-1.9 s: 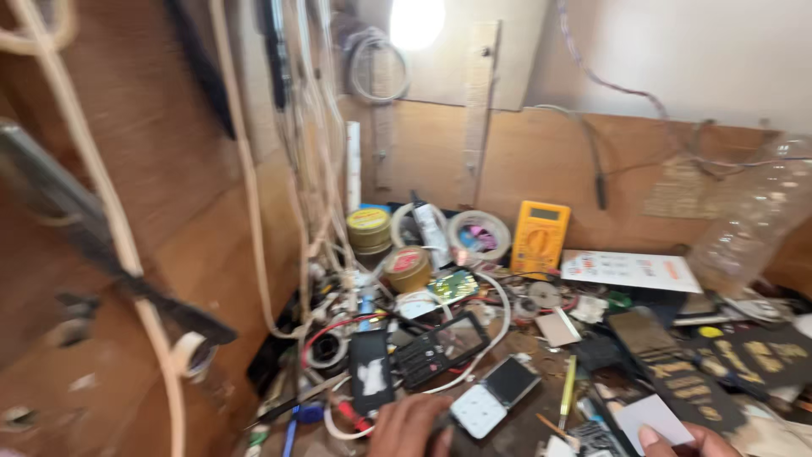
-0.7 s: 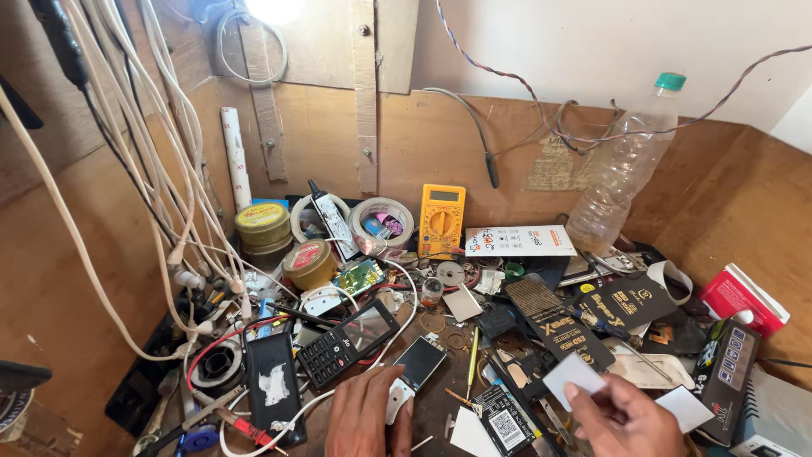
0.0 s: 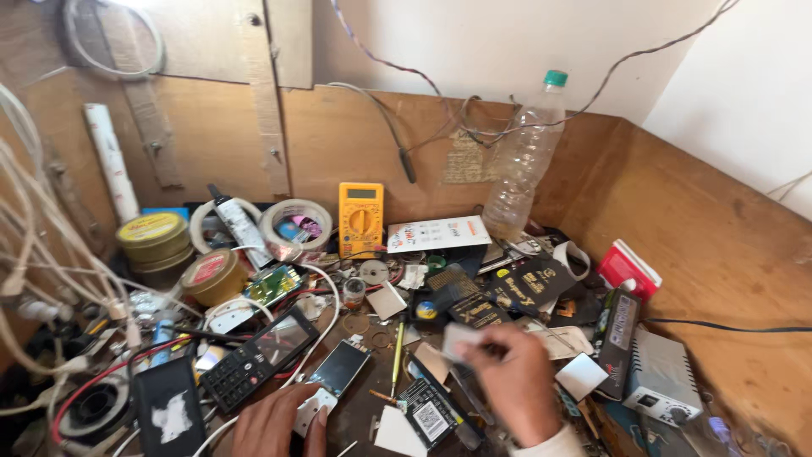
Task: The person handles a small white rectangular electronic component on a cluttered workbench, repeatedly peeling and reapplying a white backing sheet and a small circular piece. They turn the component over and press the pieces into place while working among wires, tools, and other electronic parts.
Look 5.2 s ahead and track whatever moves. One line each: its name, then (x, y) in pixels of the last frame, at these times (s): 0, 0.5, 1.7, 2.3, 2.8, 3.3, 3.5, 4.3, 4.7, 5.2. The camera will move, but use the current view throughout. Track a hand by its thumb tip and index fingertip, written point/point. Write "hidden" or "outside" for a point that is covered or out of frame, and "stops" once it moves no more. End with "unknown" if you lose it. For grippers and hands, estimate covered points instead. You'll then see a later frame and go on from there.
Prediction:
translucent grey-white film sheet: (462, 343) (500, 335) (391, 338) (394, 341) (397, 339) (385, 350) hidden hidden hidden hidden
left hand: (320, 412)/(311, 387) (321, 422)/(313, 389) (330, 413)/(303, 365) stops
right hand: (462, 349)/(473, 341) (499, 343)/(511, 339) (394, 340)/(395, 339) (395, 334)/(402, 324) (398, 339)/(408, 327) (377, 342)/(381, 337) (367, 341)/(372, 337) (369, 332)/(377, 335) (368, 331)/(377, 339) (352, 341)/(359, 330)

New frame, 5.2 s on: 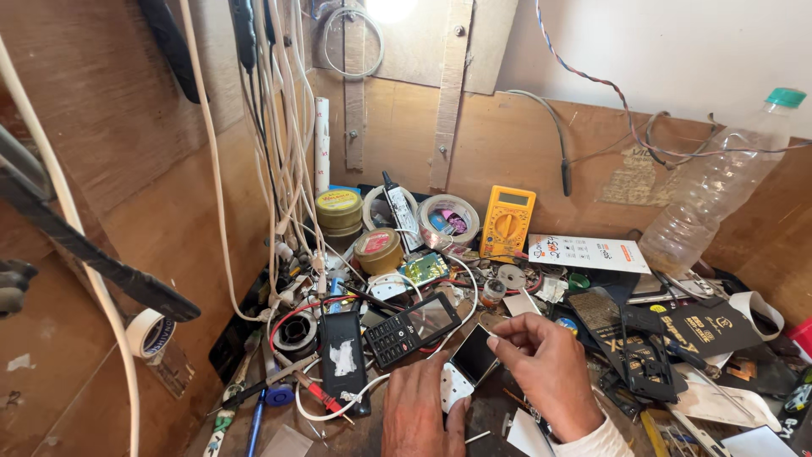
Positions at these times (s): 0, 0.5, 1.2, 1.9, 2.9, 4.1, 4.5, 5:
left hand: (459, 407)/(442, 351) (460, 405)/(439, 352) (455, 348)/(472, 337) (442, 350)/(460, 345) (419, 369)/(426, 355) (419, 382)/(414, 383) stops
right hand: (493, 342)/(499, 333) (482, 349)/(494, 325) (473, 356)/(491, 318) (477, 381)/(489, 356) (452, 412)/(456, 400) (483, 400)/(486, 371) (561, 384)/(565, 372) (543, 433)/(574, 389)

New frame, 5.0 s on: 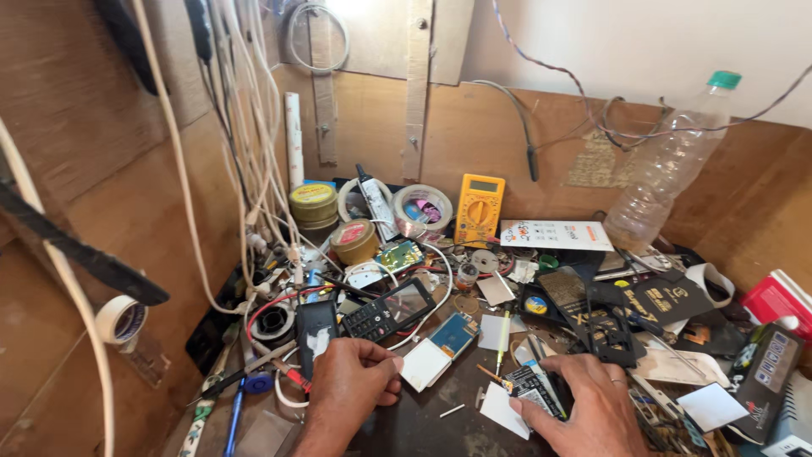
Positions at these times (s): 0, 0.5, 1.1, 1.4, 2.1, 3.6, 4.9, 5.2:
translucent grey-white film sheet: (494, 333) (495, 331) (520, 316) (516, 319) (417, 359) (419, 365) stops
right hand: (519, 400)/(547, 358) (496, 343)/(509, 309) (520, 325)/(534, 322) (520, 327)/(521, 329) (433, 352)/(439, 358) (430, 365)/(441, 379) (429, 365)/(441, 381) (430, 362)/(448, 376)

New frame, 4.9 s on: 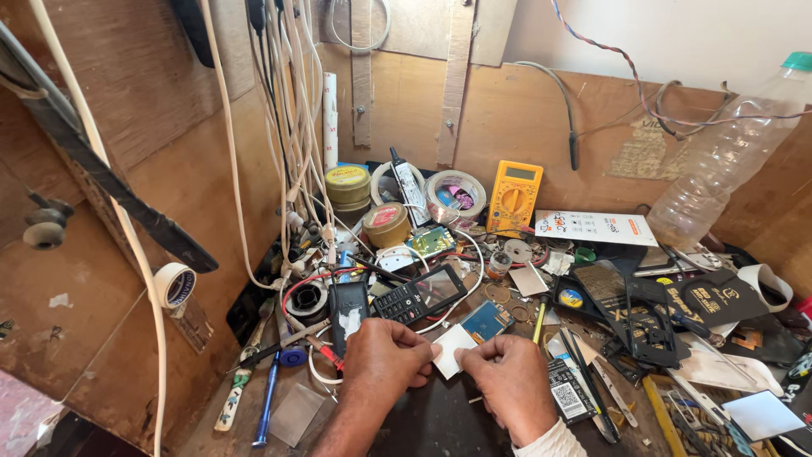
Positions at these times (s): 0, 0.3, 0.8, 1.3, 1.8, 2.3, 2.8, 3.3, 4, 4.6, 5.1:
right hand: (460, 352)/(471, 368) (462, 348)/(479, 364) (471, 370)/(478, 324) (468, 374)/(475, 328) (478, 369)/(476, 327) (505, 374)/(497, 344) (494, 381)/(485, 348) (499, 379)/(489, 344) (510, 381)/(507, 348) (495, 389)/(488, 356) (621, 355)/(621, 339)

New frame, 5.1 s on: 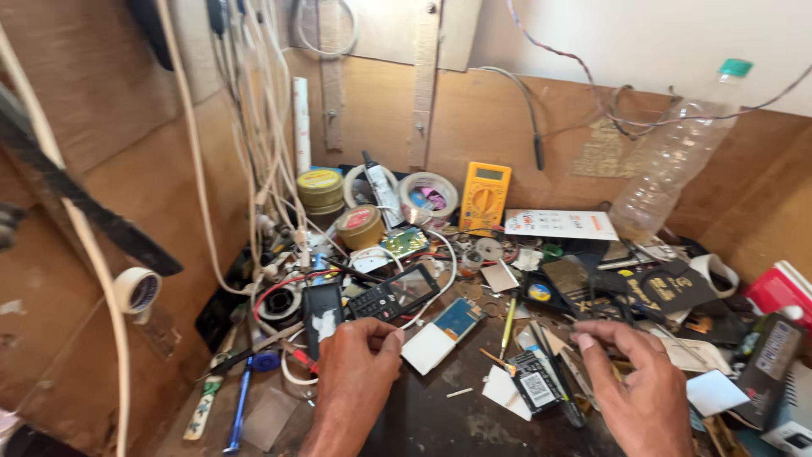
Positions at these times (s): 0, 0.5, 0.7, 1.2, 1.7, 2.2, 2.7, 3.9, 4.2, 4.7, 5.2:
white backing sheet: (505, 392) (505, 392) (508, 392) (518, 395) (505, 357) (484, 335) (442, 309) (428, 339) stops
black phone battery with QR label: (534, 382) (534, 381) (539, 382) (543, 362) (546, 355) stops
left hand: (400, 333)/(396, 338) (477, 385)/(473, 372) (498, 392)/(486, 362) (504, 392)/(488, 366) (490, 334)/(483, 332) (465, 326)/(459, 327) (429, 303)/(426, 305) (430, 374)/(380, 310) (428, 375)/(379, 311) (427, 376)/(382, 311) (425, 373)/(412, 337)
right hand: (582, 344)/(583, 329) (533, 389)/(555, 361) (525, 403)/(550, 357) (539, 384)/(560, 349) (558, 353)/(566, 340) (488, 339)/(491, 337) (465, 299)/(464, 305) (453, 327)/(462, 339) (451, 330)/(460, 344) (448, 333)/(458, 346) (446, 336)/(458, 345)

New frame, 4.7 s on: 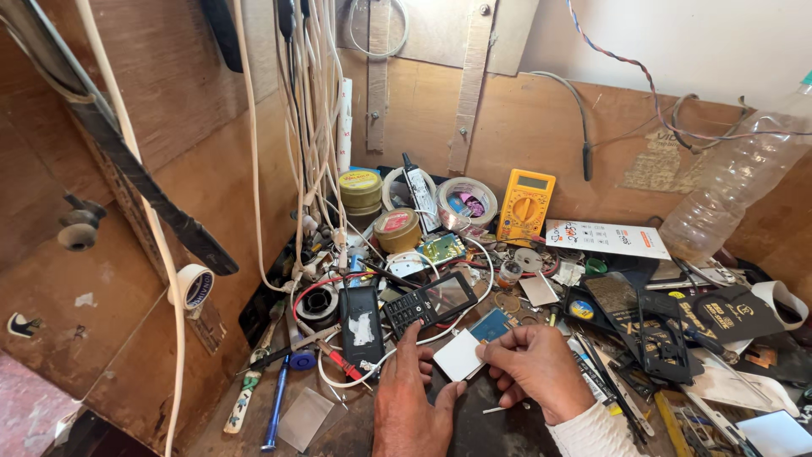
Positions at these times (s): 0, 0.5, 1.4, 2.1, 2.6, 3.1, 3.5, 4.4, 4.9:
left hand: (459, 392)/(415, 320) (457, 388)/(445, 349) (462, 384)/(452, 342) (469, 376)/(434, 310) stops
right hand: (481, 348)/(491, 362) (479, 351)/(491, 361) (480, 350)/(491, 357) (495, 346)/(494, 353) (487, 332)/(488, 340) (484, 335)/(484, 342) (484, 336)/(483, 342) (487, 336)/(486, 340) (476, 345)/(484, 345)

